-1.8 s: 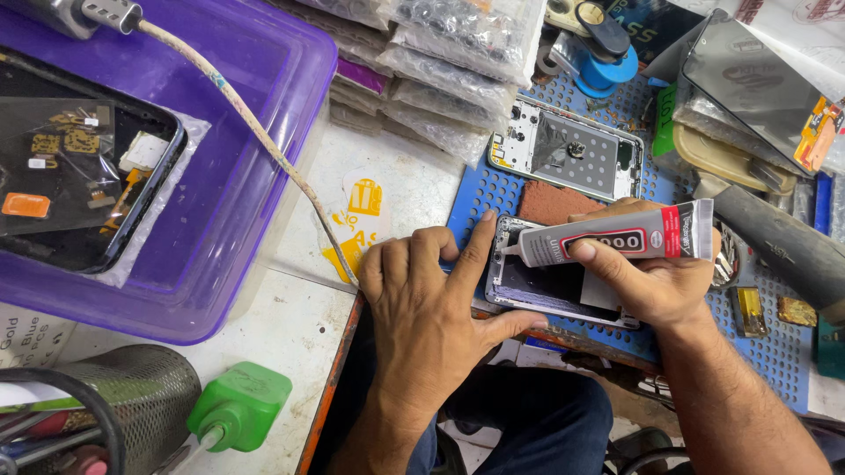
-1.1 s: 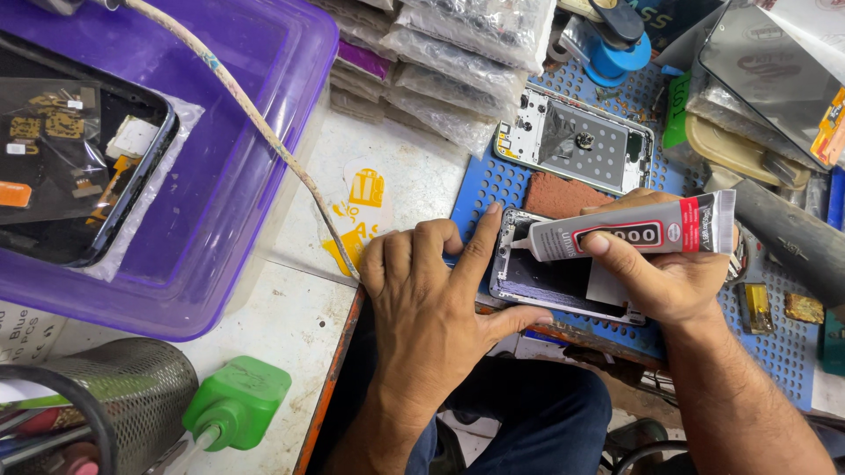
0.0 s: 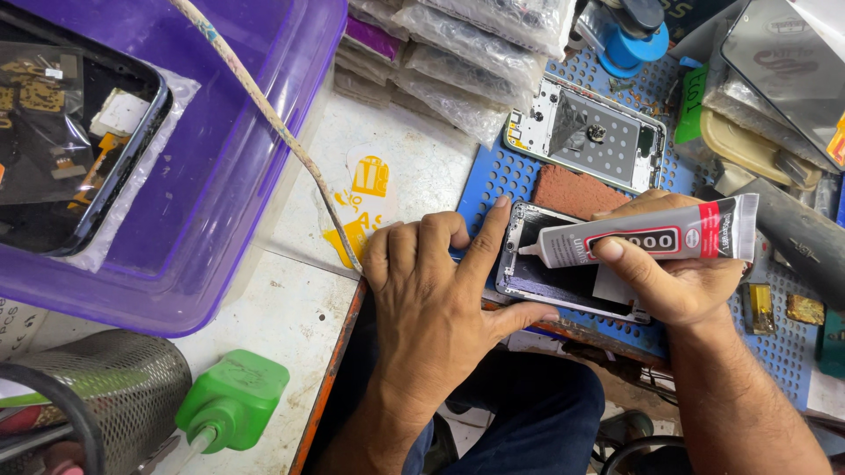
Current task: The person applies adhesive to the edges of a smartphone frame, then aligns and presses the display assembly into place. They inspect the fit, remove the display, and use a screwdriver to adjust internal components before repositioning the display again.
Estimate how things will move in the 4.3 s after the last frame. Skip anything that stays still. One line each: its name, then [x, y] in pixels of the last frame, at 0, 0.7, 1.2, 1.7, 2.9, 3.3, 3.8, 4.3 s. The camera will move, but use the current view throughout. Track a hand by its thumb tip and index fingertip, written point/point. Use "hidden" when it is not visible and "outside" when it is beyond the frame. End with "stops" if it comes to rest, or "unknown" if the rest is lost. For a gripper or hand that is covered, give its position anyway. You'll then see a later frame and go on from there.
gray and red adhesive tube: [644, 237] [635, 236] [641, 235] [644, 233] [635, 239] [636, 243] [632, 254] [628, 261]
right hand: [606, 242]/[618, 238] [597, 241]/[608, 229] [603, 241]/[613, 231] [606, 241]/[617, 234] [597, 244]/[606, 228] [595, 248]/[605, 232] [591, 260]/[601, 239] [588, 268]/[596, 243]

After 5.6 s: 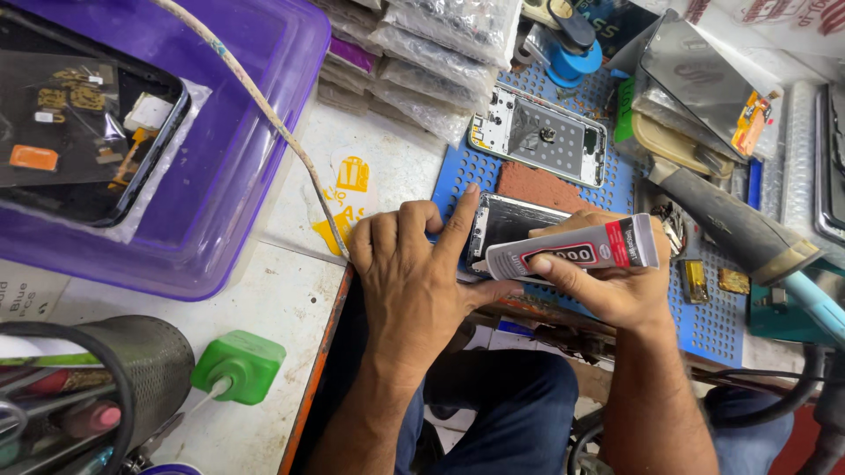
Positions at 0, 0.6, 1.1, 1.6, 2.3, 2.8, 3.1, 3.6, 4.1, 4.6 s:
gray and red adhesive tube: [569, 251] [574, 271] [583, 266] [595, 275] [610, 290] [631, 290] [645, 290] [669, 288] [694, 288] [705, 286]
left hand: [516, 289]/[473, 190] [511, 291]/[475, 194] [515, 289]/[474, 195] [511, 295]/[470, 191] [503, 286]/[471, 190] [501, 277]/[473, 180] [504, 275]/[479, 183] [506, 275]/[483, 181] stops
right hand: [538, 260]/[544, 240] [554, 271]/[562, 278] [562, 266]/[570, 270] [570, 274]/[577, 275] [582, 284]/[590, 276] [601, 284]/[611, 277] [615, 282]/[625, 285] [639, 279]/[649, 280] [660, 280]/[669, 285] [672, 280]/[682, 285]

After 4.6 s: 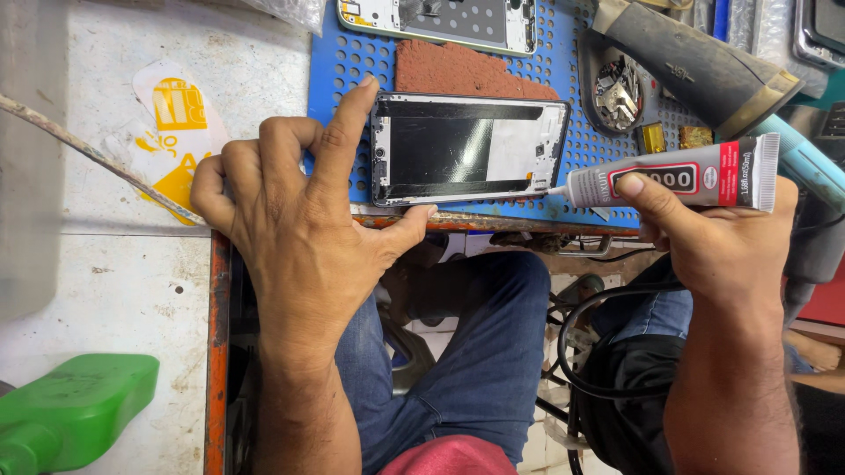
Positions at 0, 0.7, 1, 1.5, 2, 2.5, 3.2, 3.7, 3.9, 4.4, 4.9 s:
gray and red adhesive tube: [667, 179] [701, 171] [676, 176] [515, 107] [504, 117] [500, 115] [500, 112] [502, 111] [505, 107] [458, 184] [479, 179]
silver smartphone frame with black inner panel: [469, 149] [467, 153] [467, 158] [445, 165] [446, 165] [445, 165] [448, 162] [449, 161] [450, 161] stops
left hand: [424, 207]/[368, 84] [423, 210]/[370, 89] [428, 218]/[367, 100] [424, 224]/[345, 114] [424, 223]/[341, 113] [424, 223]/[342, 113] [426, 225]/[344, 113] [427, 223]/[344, 111] [428, 222]/[344, 112] stops
right hand: [628, 180]/[639, 183] [660, 167]/[687, 143] [633, 159]/[664, 140] [475, 107]/[491, 90] [467, 120]/[484, 87] [465, 120]/[481, 88] [464, 113]/[474, 91] [466, 113]/[475, 88] [468, 109]/[481, 86] [430, 182]/[455, 138] [449, 175]/[474, 136]

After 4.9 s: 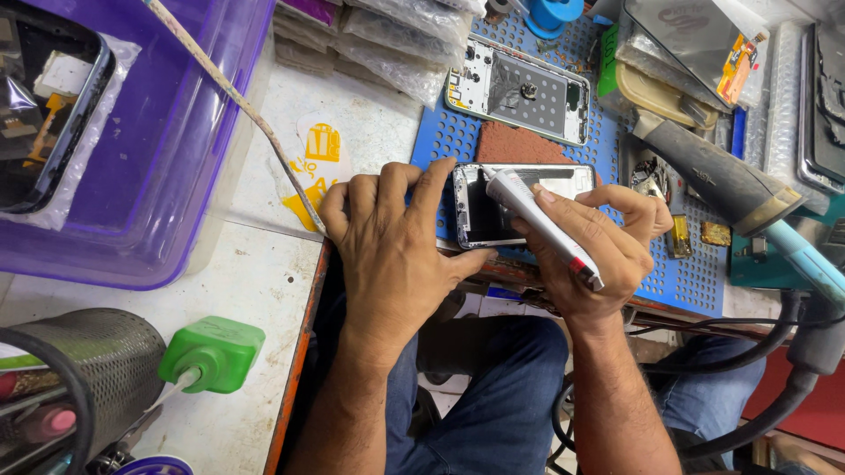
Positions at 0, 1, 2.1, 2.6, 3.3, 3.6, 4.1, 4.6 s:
gray and red adhesive tube: [541, 226] [587, 216] [633, 210] [653, 208] [668, 210] [667, 213] stops
right hand: [515, 220]/[542, 191] [553, 206]/[582, 188] [595, 204]/[628, 189] [618, 200]/[641, 188] [638, 199]/[663, 185] [636, 202]/[662, 188] [634, 199]/[657, 186] [635, 202]/[655, 193]

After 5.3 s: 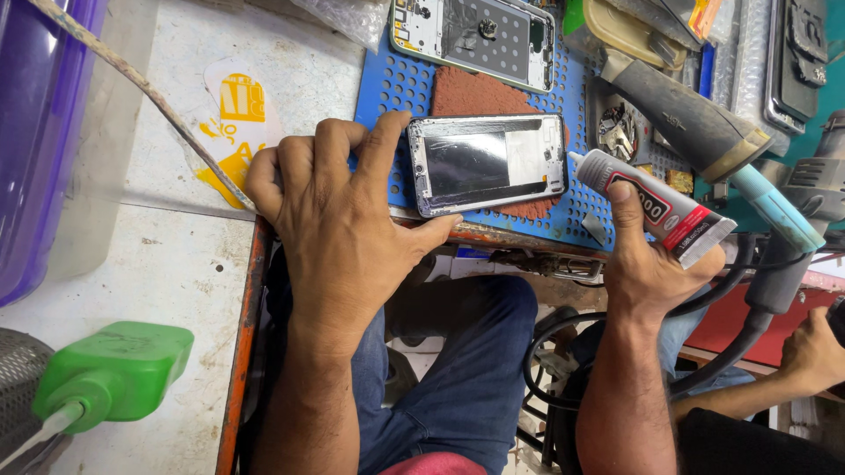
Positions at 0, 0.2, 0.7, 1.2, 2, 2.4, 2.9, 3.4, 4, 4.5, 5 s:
gray and red adhesive tube: [650, 203] [650, 209] [655, 227] [657, 239] [572, 361] [681, 396] [733, 396] [723, 383] [726, 388] [720, 384] [719, 382]
silver smartphone frame with black inner panel: [488, 162] [486, 164] [486, 160] [487, 159] [576, 192] stops
small white tube cap: hidden hidden hidden hidden hidden [543, 304] [636, 368] stops
left hand: [454, 214]/[400, 119] [455, 217]/[402, 120] [455, 214]/[402, 120] [454, 211]/[403, 116] [468, 290]/[386, 165] [533, 322]/[545, 285] [647, 380]/[660, 355] [636, 373]/[646, 351] [637, 374]/[647, 357] stops
right hand: [619, 184]/[637, 178] [620, 190]/[638, 187] [623, 209]/[643, 203] [626, 221]/[645, 213] [553, 354]/[528, 348] [641, 372]/[609, 357] [694, 361]/[661, 340] [686, 352]/[654, 331] [687, 355]/[650, 335] stops

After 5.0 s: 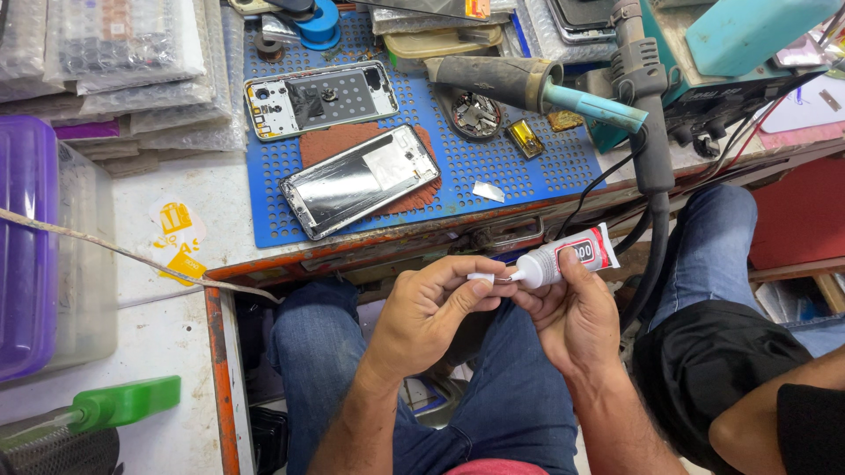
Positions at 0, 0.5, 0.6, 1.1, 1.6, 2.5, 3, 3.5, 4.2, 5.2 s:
gray and red adhesive tube: [566, 257] [567, 276] [568, 286] hidden hidden hidden outside stops
black phone display with orange flex cable: [429, 7] [429, 7] [429, 7] [429, 7] [429, 7] [322, 90] [287, 250] [291, 249] [329, 255] [322, 254]
left hand: [484, 280]/[500, 266] [502, 280]/[487, 287] [502, 285]/[488, 285] [501, 283]/[487, 227] [457, 264]/[434, 220] [320, 300]/[314, 198] [232, 261]/[306, 183] [239, 249]/[311, 180] [269, 257]/[368, 196] [280, 249]/[353, 201]
right hand: [577, 252]/[544, 251] [568, 272]/[556, 264] [569, 276]/[561, 265] outside [316, 298]/[273, 270] [348, 157]/[333, 14] [397, 163]/[396, 104] [451, 201]/[445, 168] [402, 175]/[385, 138] [400, 294]/[400, 225]

